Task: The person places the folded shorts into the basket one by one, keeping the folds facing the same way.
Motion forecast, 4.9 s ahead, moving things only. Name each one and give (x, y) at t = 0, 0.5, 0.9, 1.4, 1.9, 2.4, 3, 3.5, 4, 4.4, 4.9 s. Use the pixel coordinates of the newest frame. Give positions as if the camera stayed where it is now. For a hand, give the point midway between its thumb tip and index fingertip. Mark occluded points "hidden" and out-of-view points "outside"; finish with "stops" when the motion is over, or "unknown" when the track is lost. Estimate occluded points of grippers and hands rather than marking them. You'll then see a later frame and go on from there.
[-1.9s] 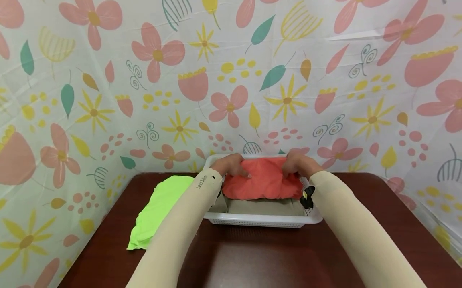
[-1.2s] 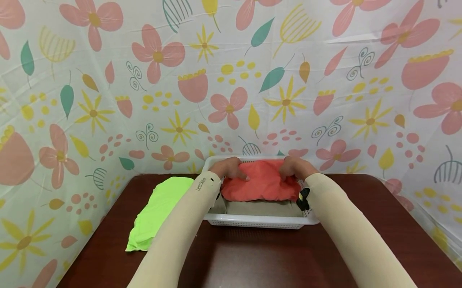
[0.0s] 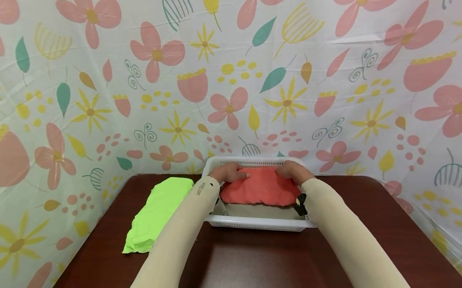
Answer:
left hand: (253, 178) (251, 180) (250, 179) (249, 176) (250, 172) (251, 170) (251, 169) (248, 173) (243, 178) (237, 186) (229, 193)
right hand: (287, 173) (286, 176) (286, 176) (287, 174) (289, 172) (290, 172) (291, 171) (291, 175) (295, 177) (299, 182) (307, 187)

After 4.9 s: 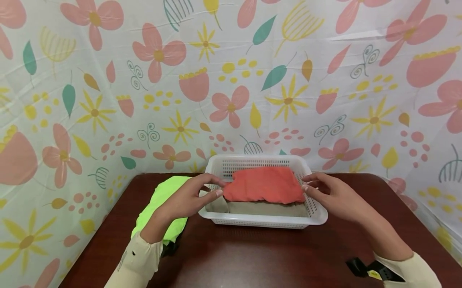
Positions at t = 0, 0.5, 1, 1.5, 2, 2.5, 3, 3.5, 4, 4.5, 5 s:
folded neon green shorts: (155, 206) (155, 206) (155, 206) (155, 206) (155, 206) (155, 206) (168, 215) (166, 213) (166, 213) (166, 215) (165, 218)
left hand: (231, 191) (219, 193) (206, 193) (197, 195) (186, 192) (182, 193) (182, 194) (184, 199) (184, 200) (185, 203) (185, 206)
right hand: (309, 185) (318, 189) (327, 191) (331, 197) (328, 199) (325, 204) stops

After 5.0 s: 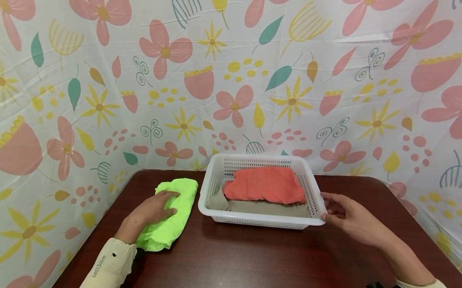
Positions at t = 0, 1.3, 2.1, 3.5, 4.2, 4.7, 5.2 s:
folded neon green shorts: (167, 214) (164, 229) (162, 238) (165, 247) (170, 250) (175, 254) (180, 257)
left hand: (186, 204) (184, 219) (184, 229) (184, 243) (188, 251) (190, 257) (192, 264)

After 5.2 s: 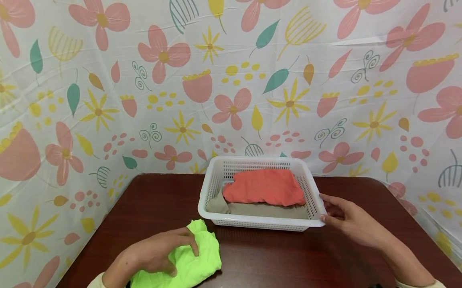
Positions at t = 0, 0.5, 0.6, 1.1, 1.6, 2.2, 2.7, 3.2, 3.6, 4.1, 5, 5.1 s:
folded neon green shorts: (180, 259) (185, 263) (187, 264) (192, 266) (198, 267) (212, 267) (219, 267) (225, 268) (229, 269) (234, 269) (245, 271) (247, 271)
left hand: (192, 267) (196, 272) (197, 273) (201, 274) (209, 275) (224, 278) (232, 280) (237, 282) (242, 283) (246, 283) outside outside

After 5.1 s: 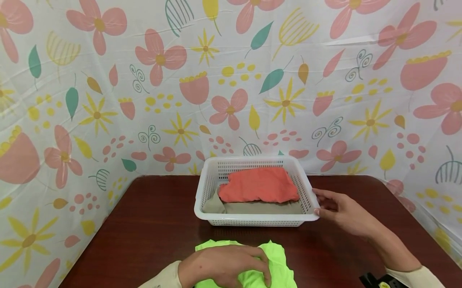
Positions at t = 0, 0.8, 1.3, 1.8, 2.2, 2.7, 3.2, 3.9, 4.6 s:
left hand: outside outside outside (275, 285) (270, 277) (260, 266) (250, 260) (243, 257) (236, 251)
right hand: (319, 200) (319, 201) (320, 201) (320, 200) (321, 202) (322, 204) (321, 207) (314, 226) (307, 235)

